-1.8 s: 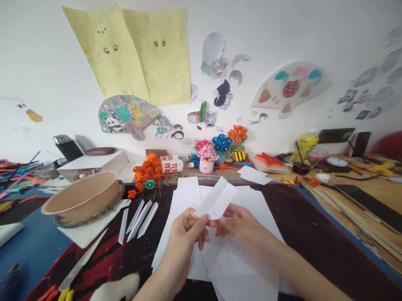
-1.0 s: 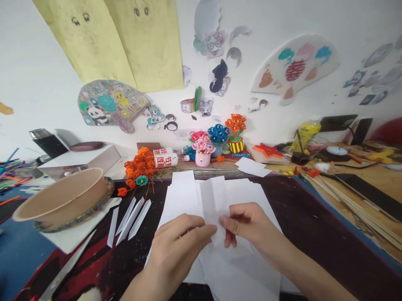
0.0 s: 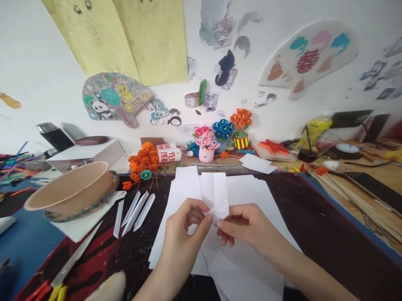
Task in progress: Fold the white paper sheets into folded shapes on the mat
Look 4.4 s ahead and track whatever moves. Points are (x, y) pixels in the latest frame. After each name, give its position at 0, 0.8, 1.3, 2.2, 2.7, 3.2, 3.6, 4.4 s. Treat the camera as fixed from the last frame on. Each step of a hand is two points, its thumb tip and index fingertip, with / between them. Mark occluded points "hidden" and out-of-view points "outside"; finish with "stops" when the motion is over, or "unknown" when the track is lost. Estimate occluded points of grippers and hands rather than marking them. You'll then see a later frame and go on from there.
small folded white paper: (214, 196) (215, 198) (215, 201) (219, 199) (222, 199) (222, 199) (223, 201) (221, 230)
left hand: (212, 215)/(208, 213) (216, 215)/(210, 225) (213, 214)/(206, 234) (215, 217)/(211, 233) (215, 216)/(213, 234) (211, 215)/(210, 234) (211, 214)/(210, 230) (221, 224)/(214, 230)
right hand: (215, 223)/(218, 234) (215, 225)/(217, 233) (214, 229)/(220, 242) (214, 229)/(218, 243) (216, 226)/(218, 240) (217, 226)/(216, 242) (218, 218)/(220, 232) (216, 214)/(223, 226)

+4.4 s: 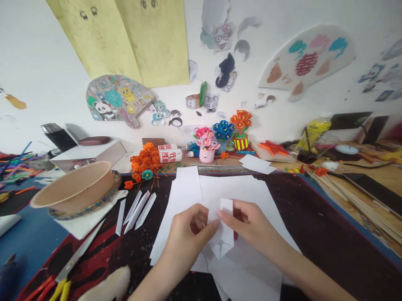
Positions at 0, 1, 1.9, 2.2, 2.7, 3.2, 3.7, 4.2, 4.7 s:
small folded white paper: (220, 227) (219, 235) (224, 241) (222, 235) (226, 235) (228, 237) stops
left hand: (220, 221)/(213, 228) (205, 227)/(218, 220) (214, 214)/(213, 227) (211, 211)/(209, 222) (216, 215)/(214, 221) (217, 216)/(214, 223) (216, 217)/(214, 223) (217, 216)/(214, 224) (214, 214)/(215, 222)
right hand: (216, 212)/(222, 224) (219, 206)/(228, 231) (217, 215)/(234, 232) (215, 223)/(231, 236) (217, 225)/(240, 234) (217, 235)/(222, 238) (219, 233)/(229, 237) (216, 229)/(227, 236) (217, 226)/(225, 235)

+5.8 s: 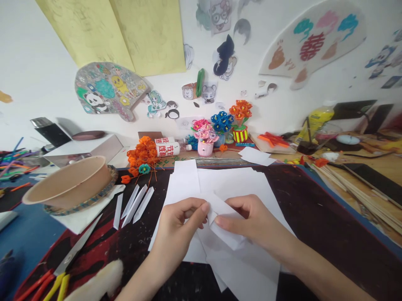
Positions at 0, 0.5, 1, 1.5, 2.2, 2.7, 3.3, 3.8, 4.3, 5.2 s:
small folded white paper: (226, 222) (225, 220) (216, 227) (215, 230) (219, 237) (220, 230) (212, 173) (219, 176) (224, 184) (227, 191)
left hand: (210, 206)/(212, 217) (209, 209)/(209, 201) (209, 213)/(214, 209) (205, 217)/(215, 216) (207, 221)/(220, 215) (216, 213)/(217, 211) (218, 160)/(214, 162) (223, 159)/(218, 167) (221, 165)/(218, 181) (226, 168)/(216, 186)
right hand: (215, 220)/(221, 229) (217, 210)/(235, 227) (218, 205)/(217, 222) (218, 207)/(211, 216) (223, 207)/(224, 219) (222, 203)/(221, 212) (217, 153)/(214, 159) (223, 156)/(224, 163) (224, 159)/(225, 168) (227, 166)/(229, 173)

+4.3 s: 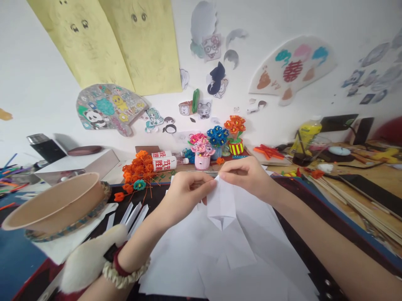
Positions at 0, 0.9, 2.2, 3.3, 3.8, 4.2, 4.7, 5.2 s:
small folded white paper: (221, 202) (224, 211) (226, 215) (224, 211) (224, 209) (227, 206) (223, 188) (227, 195)
left hand: (217, 182)/(215, 199) (222, 186)/(212, 205) (222, 188)/(210, 208) (220, 187)/(211, 206) (220, 185)/(210, 203) (218, 185)/(215, 198) (213, 179)/(212, 184) (216, 183)/(210, 191)
right hand: (220, 176)/(221, 185) (223, 182)/(225, 190) (219, 185)/(222, 190) (216, 180)/(222, 191) (216, 179)/(224, 189) (219, 174)/(227, 185) (215, 178)/(216, 181) (213, 187)/(212, 189)

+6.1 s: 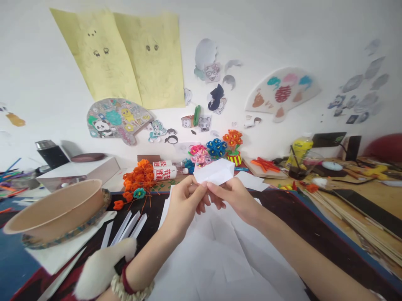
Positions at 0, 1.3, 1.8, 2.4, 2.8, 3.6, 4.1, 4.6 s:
left hand: (210, 182)/(204, 194) (208, 194)/(216, 196) (209, 197)/(213, 197) (204, 182)/(196, 180) (202, 182)/(200, 199) (202, 182)/(200, 201) (211, 186)/(206, 205) (211, 188)/(207, 209)
right hand: (209, 183)/(211, 197) (218, 189)/(220, 198) (216, 183)/(218, 193) (210, 188)/(208, 190) (207, 193)/(207, 197) (202, 195)/(205, 205) (211, 193)/(215, 205) (213, 197)/(217, 209)

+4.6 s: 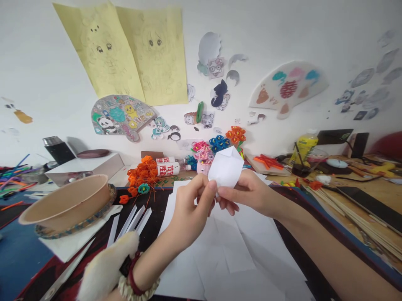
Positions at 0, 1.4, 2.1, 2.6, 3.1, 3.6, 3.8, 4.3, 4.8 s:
small folded white paper: (225, 168) (232, 163) (228, 169) (228, 172) (221, 169) (215, 179) (216, 186) (218, 210) (221, 216)
left hand: (216, 182)/(212, 202) (220, 183)/(220, 199) (220, 186)/(213, 202) (215, 182)/(212, 203) (218, 183)/(209, 194) (211, 185)/(206, 192) (208, 187)/(204, 193) (211, 206)/(207, 208) (210, 213)/(210, 213)
right hand: (218, 191)/(221, 202) (222, 183)/(225, 195) (221, 192)/(224, 200) (221, 195)/(223, 200) (216, 190)/(220, 197) (220, 173)/(218, 180) (220, 178)/(223, 183) (222, 210)/(232, 214) (227, 216)/(230, 214)

